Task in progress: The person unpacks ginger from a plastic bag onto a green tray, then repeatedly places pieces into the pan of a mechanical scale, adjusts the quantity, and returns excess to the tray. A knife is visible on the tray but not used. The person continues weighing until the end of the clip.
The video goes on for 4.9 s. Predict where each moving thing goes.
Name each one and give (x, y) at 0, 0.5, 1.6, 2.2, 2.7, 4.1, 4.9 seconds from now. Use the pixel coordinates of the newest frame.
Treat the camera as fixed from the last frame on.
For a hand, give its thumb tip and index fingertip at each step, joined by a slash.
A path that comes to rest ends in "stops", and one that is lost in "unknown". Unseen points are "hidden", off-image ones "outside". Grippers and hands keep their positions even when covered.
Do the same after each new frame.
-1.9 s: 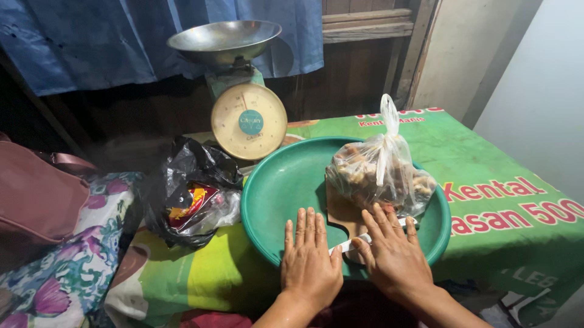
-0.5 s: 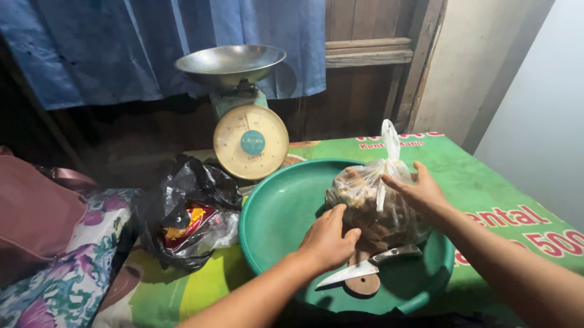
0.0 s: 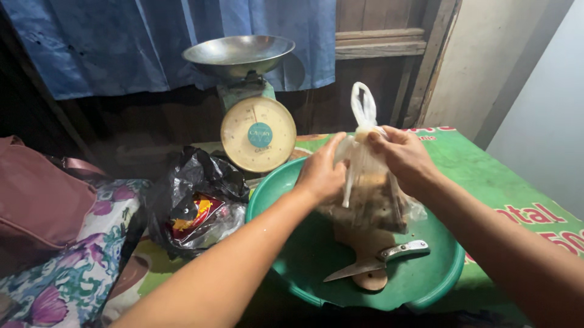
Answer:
clear plastic bag: (370, 182) (348, 235) (340, 247) (337, 228) (339, 226) (335, 200) (337, 169)
bunch of brown ginger and turmeric roots: (370, 202) (348, 254) (341, 262) (331, 242) (331, 243) (325, 224) (328, 198)
left hand: (344, 162)/(343, 134) (325, 189)/(326, 187) (325, 202)/(329, 186) (293, 184)/(293, 181) (289, 160)/(290, 164) (301, 271)/(280, 248) (281, 120)/(288, 135)
right hand: (373, 135)/(363, 139) (349, 178)/(339, 180) (336, 199)/(342, 175) (375, 181)/(370, 186) (380, 173)/(379, 181) (393, 207)/(385, 205) (399, 123)/(401, 122)

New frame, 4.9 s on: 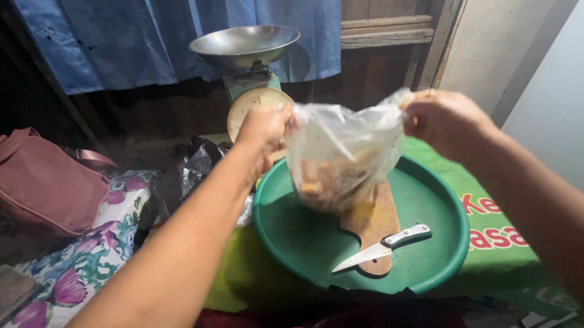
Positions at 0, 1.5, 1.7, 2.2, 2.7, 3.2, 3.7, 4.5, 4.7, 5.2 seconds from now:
clear plastic bag: (345, 153) (448, 63) (446, 72) (445, 155) stops
wooden cutting board: (370, 219) (370, 219) (370, 219) (370, 219) (374, 208) (435, 122) (441, 170) (475, 198) (477, 206) (477, 206)
round green tray: (361, 221) (361, 221) (361, 221) (361, 221) (361, 221) (361, 221) (361, 221) (374, 221) (371, 221) (379, 209)
bunch of brown ginger and turmeric roots: (336, 180) (335, 218) (331, 217) (328, 205) stops
left hand: (290, 106)/(297, 120) (342, 194)/(327, 171) (333, 191)/(316, 167) (328, 261)/(301, 208) (305, 241)/(298, 208) (330, 226)/(333, 203) (309, 236)/(306, 208) (281, 220)/(277, 186) (286, 216)/(279, 185) (307, 204)/(303, 187)
right hand: (407, 108)/(409, 108) (445, 60)/(462, 52) (444, 96)/(481, 65) (384, 206)/(392, 190) (376, 197)/(378, 199) (446, 124)/(451, 123) (442, 144)/(441, 143) (480, 192)/(477, 191) (492, 169)/(488, 157) (318, 219)/(310, 196)

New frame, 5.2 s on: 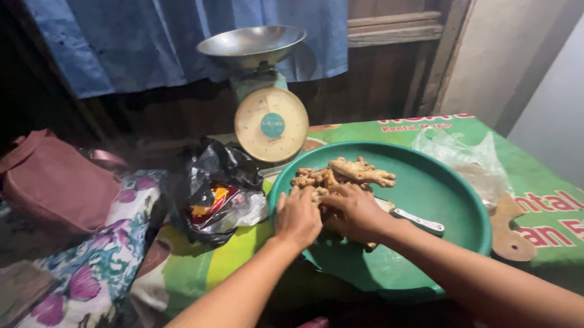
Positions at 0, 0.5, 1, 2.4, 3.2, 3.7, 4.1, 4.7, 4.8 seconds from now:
black plastic bag with packets: (221, 192) (209, 187) (199, 188) (196, 181) stops
large pale ginger root: (361, 172) (361, 172) (361, 172) (361, 172) (361, 172) (361, 172) (361, 172) (381, 156) (371, 146)
left hand: (316, 203)/(312, 186) (237, 216)/(232, 189) (219, 222)/(211, 198) (261, 144)/(243, 133) (250, 149)/(248, 141) (261, 165)/(259, 158) (258, 194)/(247, 180) (322, 202)/(320, 185) (330, 191)/(320, 179)
right hand: (328, 219)/(319, 195) (266, 200)/(264, 169) (240, 223)/(238, 193) (301, 114)/(305, 109) (305, 129)/(310, 127) (308, 155)/(306, 141) (351, 178)/(346, 160) (378, 162)/(385, 147) (377, 149)/(379, 142)

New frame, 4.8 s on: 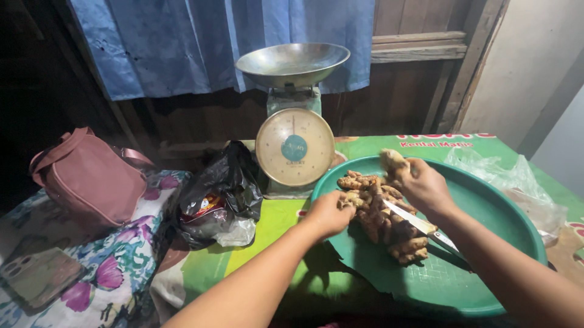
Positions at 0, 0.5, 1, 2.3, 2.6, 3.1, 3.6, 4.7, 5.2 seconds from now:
large pale ginger root: (398, 167) (331, 198) (344, 216) (312, 98) (303, 55) (301, 61) (293, 70) stops
left hand: (355, 210)/(344, 196) (318, 180)/(324, 182) (322, 204)/(323, 201) (281, 98)/(282, 94) (274, 55)/(265, 51) (275, 65)/(269, 63) (272, 76)/(268, 73) (276, 127)/(276, 125) (285, 155)/(279, 152)
right hand: (404, 170)/(407, 163) (357, 197)/(347, 199) (380, 217)/(376, 211) (359, 107)/(354, 93) (335, 60)/(336, 48) (328, 64)/(329, 53) (323, 72)/(321, 63) (357, 116)/(347, 108) (323, 154)/(326, 144)

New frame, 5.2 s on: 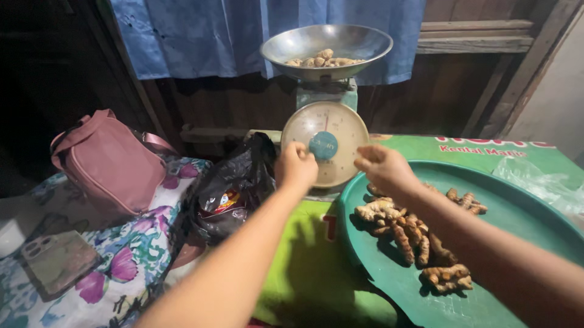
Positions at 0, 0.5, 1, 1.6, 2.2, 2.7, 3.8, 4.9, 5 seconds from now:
small knobby ginger piece: (378, 210) (378, 210) (378, 210) (378, 210) (378, 210) (378, 210) (378, 210) (368, 202) (375, 207)
bunch of brown ginger and turmeric roots: (420, 232) (420, 232) (420, 232) (420, 232) (420, 232) (420, 232) (429, 217) (436, 216) (440, 214)
left hand: (310, 157)/(303, 153) (299, 135)/(290, 126) (299, 138)/(292, 131) (299, 133)/(287, 119) (374, 191)/(378, 181) (373, 259)/(374, 232) (373, 261)/(372, 235) (371, 217)/(356, 199) (376, 224)/(362, 203)
right hand: (354, 162)/(358, 149) (341, 159)/(357, 135) (345, 159)/(357, 134) (347, 155)/(357, 133) (410, 166)/(404, 161) (421, 281)/(422, 262) (445, 241)/(443, 237) (382, 242)/(365, 226) (399, 231)/(379, 213)

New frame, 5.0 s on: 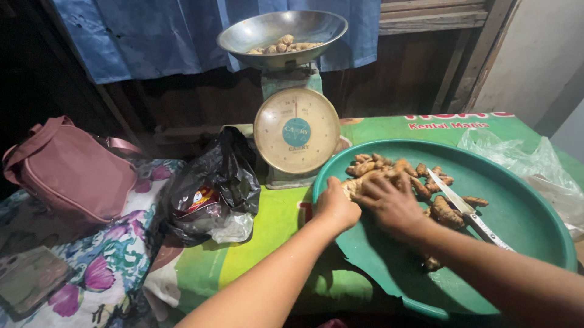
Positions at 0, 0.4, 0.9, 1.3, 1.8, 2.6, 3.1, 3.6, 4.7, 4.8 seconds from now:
white-handled knife: (470, 214) (470, 214) (395, 226) (390, 233) (369, 220) (392, 250) (402, 249) stops
small knobby ginger piece: (349, 189) (346, 208) (349, 210) (350, 209) (348, 209) (346, 210) (350, 219) stops
small cut ginger tip: hidden hidden hidden hidden (371, 212) (371, 212) (366, 196) (361, 179) hidden hidden
bunch of brown ginger and turmeric roots: (406, 187) (422, 197) stops
left hand: (351, 205)/(337, 186) (357, 220)/(348, 201) (356, 217)/(355, 214) (357, 219)/(354, 216) (359, 219)/(351, 216) (355, 221)/(354, 216) (348, 238)/(333, 211) (349, 208)/(333, 185) (297, 65)/(290, 44) (303, 84)/(300, 63)
right hand: (374, 209)/(355, 193) (478, 226)/(478, 202) (402, 243)/(396, 222) (400, 256)/(400, 227) (383, 243)/(369, 215) (407, 269)/(401, 262) (366, 215)/(355, 204) (356, 188)/(356, 173) (311, 43)/(308, 42) (320, 82)/(308, 67)

